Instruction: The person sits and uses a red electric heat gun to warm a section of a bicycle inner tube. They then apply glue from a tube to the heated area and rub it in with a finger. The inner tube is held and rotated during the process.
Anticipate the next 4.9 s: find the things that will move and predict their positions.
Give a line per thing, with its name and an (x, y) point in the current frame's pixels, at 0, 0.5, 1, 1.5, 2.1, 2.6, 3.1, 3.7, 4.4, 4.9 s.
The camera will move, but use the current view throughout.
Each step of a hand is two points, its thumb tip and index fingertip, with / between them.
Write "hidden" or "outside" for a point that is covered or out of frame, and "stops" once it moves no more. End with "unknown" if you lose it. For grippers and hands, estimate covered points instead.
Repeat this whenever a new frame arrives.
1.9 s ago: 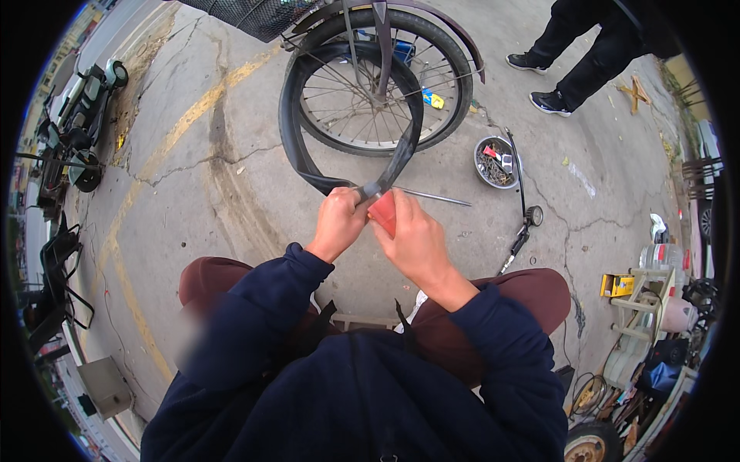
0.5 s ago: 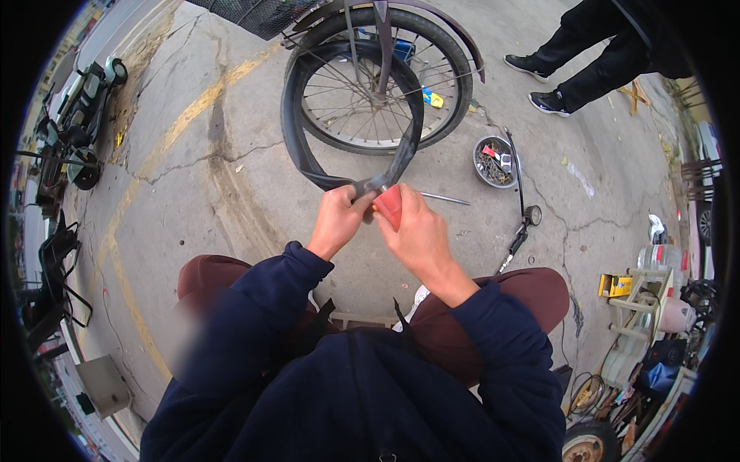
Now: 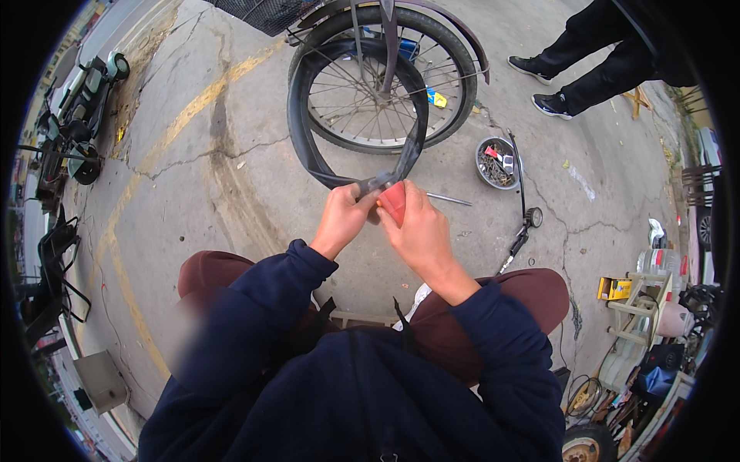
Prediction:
left hand: (377, 192)/(374, 204) (377, 194)/(370, 205) (377, 194)/(369, 207) (376, 201)/(367, 204) (376, 193)/(376, 197) (375, 189)/(382, 190) (376, 194)/(373, 207) (376, 198)/(368, 204) (378, 196)/(378, 194) (376, 199)/(382, 187)
right hand: (380, 214)/(404, 183) (379, 220)/(402, 187) (382, 216)/(403, 184) (384, 216)/(403, 184) (393, 201)/(414, 174) (385, 210)/(405, 178) stops

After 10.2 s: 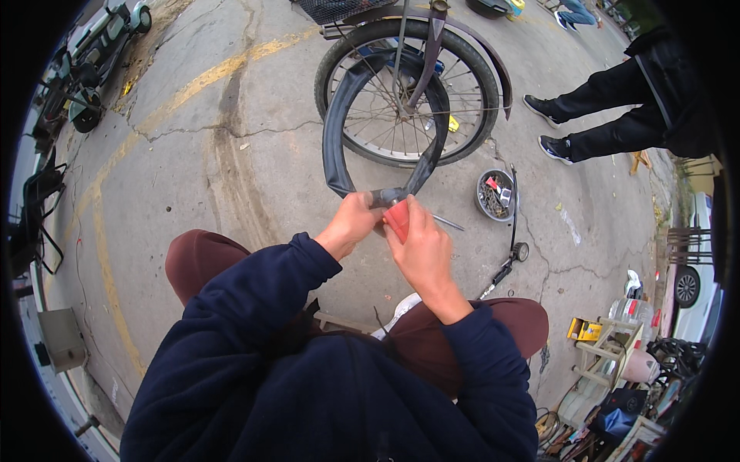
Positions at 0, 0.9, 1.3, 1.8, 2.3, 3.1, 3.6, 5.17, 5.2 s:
red handheld electric tool: (398, 218) (404, 216) (398, 218) (402, 216) (404, 215) (405, 216) (404, 217) (422, 217) (423, 217)
left hand: (388, 210)/(394, 207) (387, 208)/(393, 208) (388, 206)/(394, 207) (387, 208)/(391, 209) (385, 210)/(389, 212) (386, 210)/(391, 211) (384, 210)/(383, 216) (382, 215)/(371, 212) (382, 217)/(368, 215)
right hand: (391, 227)/(412, 197) (394, 223)/(416, 196) (392, 225)/(414, 196) (392, 223)/(415, 195) (394, 221)/(419, 195) (393, 223)/(418, 195) (396, 222)/(419, 195) (433, 193)/(408, 199) (434, 194)/(409, 200)

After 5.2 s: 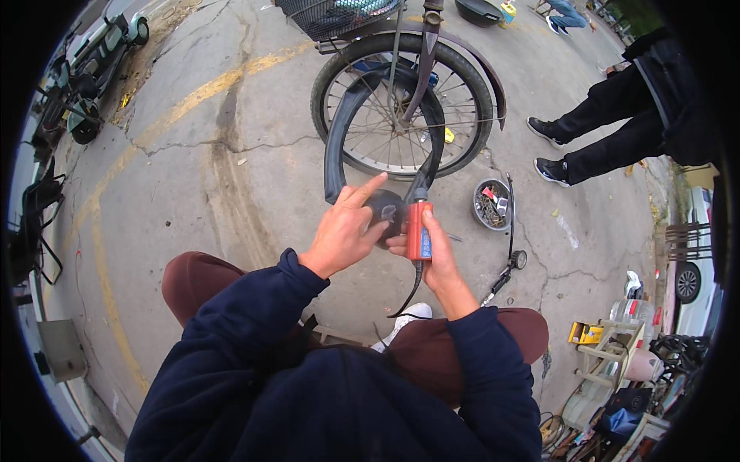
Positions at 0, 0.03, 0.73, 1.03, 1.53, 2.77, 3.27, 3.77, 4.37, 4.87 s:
red handheld electric tool: (420, 230) (420, 231) (427, 235) (431, 235) (398, 247) (396, 240) (392, 243) (395, 240) (393, 241) (405, 235)
left hand: (379, 230)/(369, 227) (380, 231)/(366, 230) (401, 237)/(393, 226) (387, 224)/(385, 218) (379, 226)/(375, 221) (380, 226)/(368, 228) (379, 226)/(370, 226) unknown
right hand: (430, 207)/(405, 213) (430, 207)/(406, 213) (438, 214)/(411, 216) (422, 220)/(423, 216) (382, 252)/(399, 236) (380, 244)/(399, 233) (378, 246)/(398, 234) (380, 245)/(399, 233) (380, 245)/(400, 234) (388, 239)/(408, 227)

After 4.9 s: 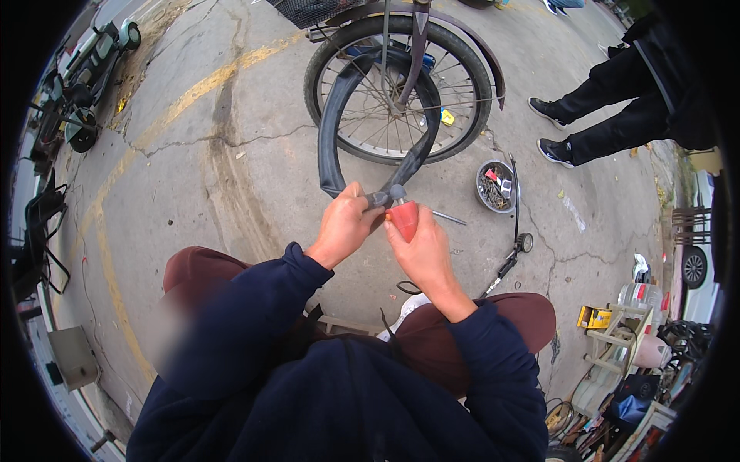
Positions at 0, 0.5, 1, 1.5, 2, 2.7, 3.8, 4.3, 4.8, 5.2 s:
left hand: (379, 212)/(374, 210) (377, 213)/(378, 207) (378, 213)/(376, 210) (380, 215)/(376, 210) (380, 216)/(370, 215) (380, 213)/(371, 213) (381, 212)/(379, 200) (382, 214)/(386, 203) stops

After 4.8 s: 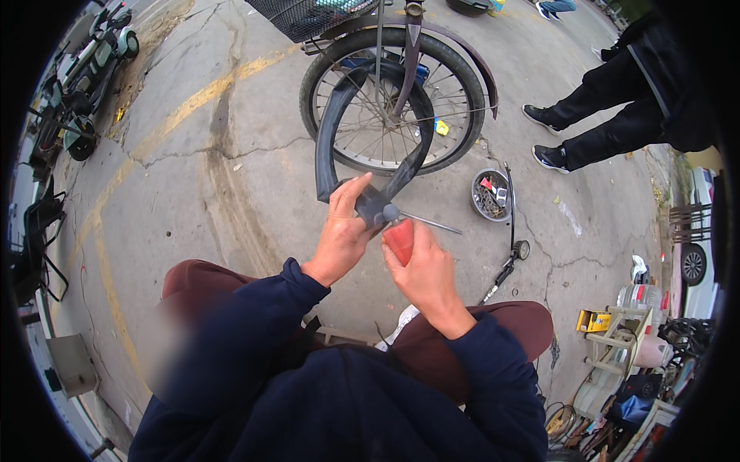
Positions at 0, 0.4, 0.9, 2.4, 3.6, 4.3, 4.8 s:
left hand: (377, 228)/(386, 215) (376, 226)/(383, 213) (378, 224)/(385, 213) (376, 222)/(375, 221) (372, 223)/(364, 229) stops

